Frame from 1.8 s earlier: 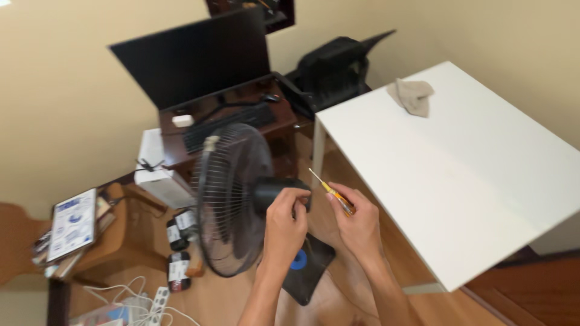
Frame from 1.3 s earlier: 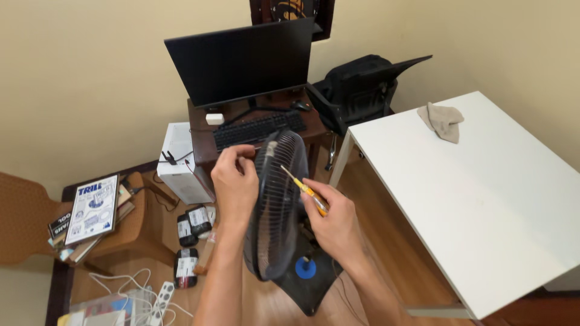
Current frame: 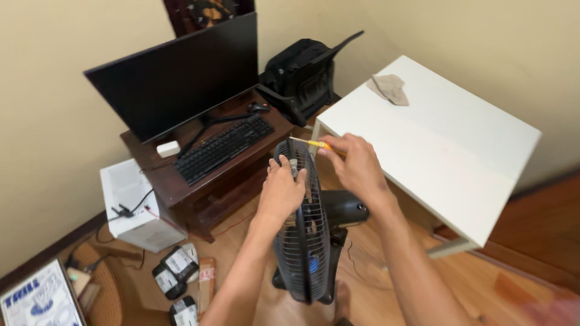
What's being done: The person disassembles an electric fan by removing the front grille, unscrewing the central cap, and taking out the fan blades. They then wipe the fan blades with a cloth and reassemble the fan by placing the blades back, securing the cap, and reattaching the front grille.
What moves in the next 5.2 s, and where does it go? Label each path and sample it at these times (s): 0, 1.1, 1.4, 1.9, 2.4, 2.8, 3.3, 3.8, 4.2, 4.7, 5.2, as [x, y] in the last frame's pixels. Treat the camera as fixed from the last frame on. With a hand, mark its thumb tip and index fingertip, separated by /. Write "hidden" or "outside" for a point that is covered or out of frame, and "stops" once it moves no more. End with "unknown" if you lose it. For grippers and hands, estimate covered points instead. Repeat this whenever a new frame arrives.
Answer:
yellow-handled screwdriver: [314, 144] [314, 147] [309, 136] [301, 138] [295, 147] [298, 137] [293, 148] [294, 154] [300, 146] [307, 148] [306, 157]
left hand: [303, 170]/[279, 156] [296, 171]/[281, 166] [298, 167]/[282, 163] [300, 160]/[287, 157] [302, 163]/[290, 160] [305, 165]/[292, 162] [304, 167]/[290, 164] [307, 168]/[291, 164] [307, 169]/[290, 167] [309, 182]/[294, 177] [305, 189]/[294, 183]
right hand: [321, 151]/[323, 139] [324, 148]/[313, 141] [318, 134]/[306, 129] [308, 135]/[296, 133] [291, 134]/[291, 142] [301, 132]/[290, 134] [293, 136]/[287, 145] [293, 144]/[291, 152] [308, 144]/[293, 146] [314, 148]/[300, 150] [313, 154]/[300, 157]

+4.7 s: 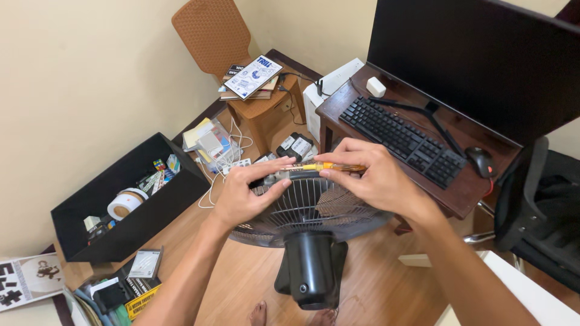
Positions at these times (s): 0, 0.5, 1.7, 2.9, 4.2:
yellow-handled screwdriver: [321, 167] [308, 168] [295, 171] [300, 172] [307, 171]
right hand: [325, 177]/[314, 158] [316, 177]/[305, 161] [309, 180]/[300, 161] [301, 174]/[306, 163] [311, 156]/[309, 146]

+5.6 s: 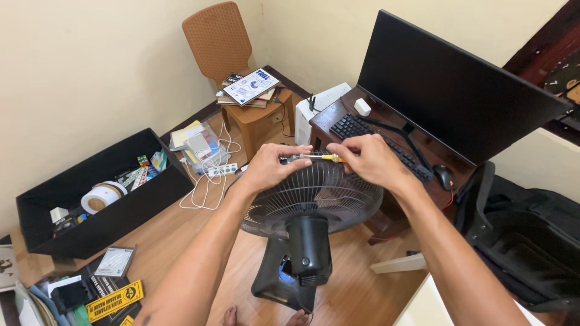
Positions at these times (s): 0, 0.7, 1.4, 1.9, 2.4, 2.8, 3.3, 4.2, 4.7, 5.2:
yellow-handled screwdriver: [329, 158] [326, 153] [323, 149] [319, 150] [323, 149] [329, 149] [328, 155] [336, 153] [338, 147] [330, 154]
left hand: [307, 164]/[307, 150] [298, 165]/[294, 155] [291, 163]/[292, 155] [281, 161]/[280, 156] [272, 160]/[281, 157] [305, 161]/[299, 151] stops
right hand: [334, 151]/[341, 161] [327, 161]/[326, 148] [327, 154]/[326, 143] [318, 158]/[323, 151] [322, 155]/[326, 149] [332, 158]/[330, 141] [339, 158]/[332, 149] [336, 162]/[333, 146] [335, 153]/[332, 138] [341, 144]/[341, 148]

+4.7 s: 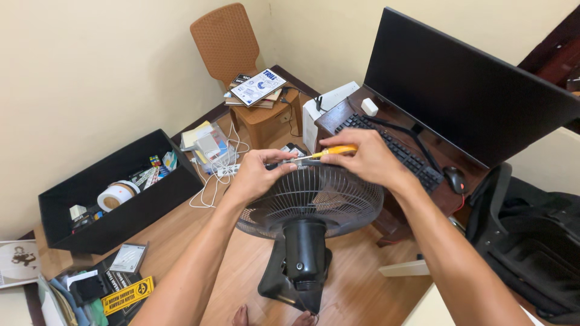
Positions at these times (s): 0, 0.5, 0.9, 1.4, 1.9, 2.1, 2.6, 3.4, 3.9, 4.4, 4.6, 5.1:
yellow-handled screwdriver: [324, 153] [321, 159] [316, 161] [332, 158] [343, 154] [347, 154] [339, 155] [338, 144] [330, 134] [323, 137] [321, 137] [304, 142]
left hand: [294, 167]/[295, 157] [293, 168]/[293, 157] [295, 168]/[293, 155] [276, 178]/[270, 162] [262, 170]/[263, 165] [259, 170]/[264, 162] [269, 172]/[265, 168] [271, 169]/[273, 162] [274, 165]/[277, 158] [269, 163]/[272, 156] [270, 163]/[271, 155] [237, 176]/[242, 165]
right hand: [322, 159]/[319, 143] [331, 149]/[331, 152] [326, 164]/[325, 159] [324, 179]/[339, 155] [342, 160]/[338, 158] [342, 159]/[338, 158] [339, 166]/[341, 164] [323, 163]/[322, 157] [314, 157]/[330, 155] [312, 154]/[322, 148] [312, 153]/[323, 145] [307, 157]/[314, 146]

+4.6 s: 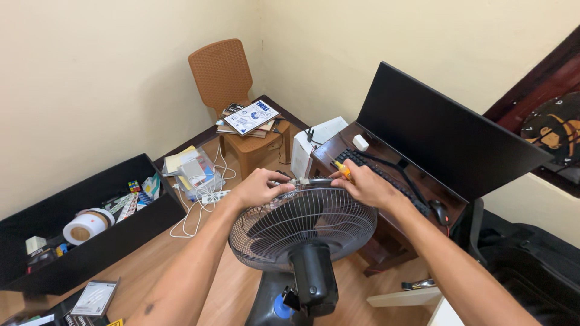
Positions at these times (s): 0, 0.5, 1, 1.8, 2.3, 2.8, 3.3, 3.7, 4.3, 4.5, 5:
yellow-handled screwdriver: [342, 168] [327, 171] [331, 182] [335, 185] [344, 182] [344, 189] [360, 192] [356, 181] [349, 149] [416, 141] outside
round black wire front fan grille: [302, 216] [304, 215] [312, 214] [316, 217] [323, 215] [319, 216] [325, 216] [315, 205] [299, 153] [332, 133] [544, 135]
left hand: [292, 189]/[289, 181] [255, 200]/[259, 190] [242, 211]/[250, 201] [237, 227]/[243, 218] [247, 223]/[251, 217] [243, 216]/[243, 214] [252, 210]/[249, 209] [257, 197]/[251, 189] [233, 150]/[242, 138] [259, 121]/[269, 103] [419, 119]/[424, 117]
right hand: [333, 182]/[342, 175] [330, 185]/[337, 175] [337, 186]/[338, 178] [343, 188]/[336, 180] [344, 186]/[346, 180] [354, 192]/[342, 179] [365, 197]/[357, 184] [362, 186]/[354, 171] [349, 151]/[349, 130] [406, 134]/[414, 121] outside

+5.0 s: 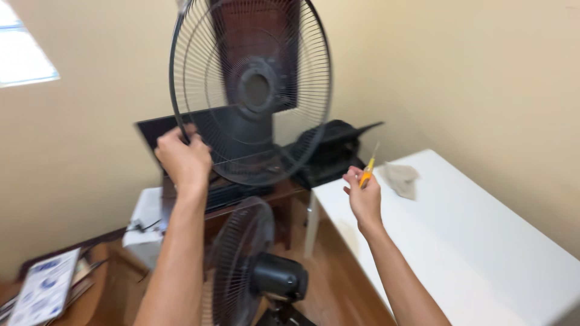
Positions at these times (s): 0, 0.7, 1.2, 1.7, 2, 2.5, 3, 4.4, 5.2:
yellow-handled screwdriver: [369, 168] [508, 260] [498, 285] [428, 234] [362, 216] [341, 215] [352, 205] [446, 204] [462, 224]
round black wire front fan grille: [255, 89] [412, 236] [406, 252] [406, 257] [409, 262] [404, 263] [404, 258] [410, 262] [406, 276]
left hand: [193, 137]/[195, 133] [360, 252]/[363, 253] [356, 262]/[348, 265] [356, 267]/[352, 274] [353, 280]/[345, 284] [350, 237]/[346, 240] [353, 231]/[350, 230] [391, 204]/[390, 207] [373, 214]/[375, 221]
right hand: [351, 171]/[350, 170] [490, 269]/[493, 271] [471, 292]/[487, 295] [428, 243]/[432, 244] [373, 220]/[371, 218] [345, 227]/[350, 222] [355, 218]/[358, 213] [445, 213]/[450, 216] [450, 228]/[451, 234]

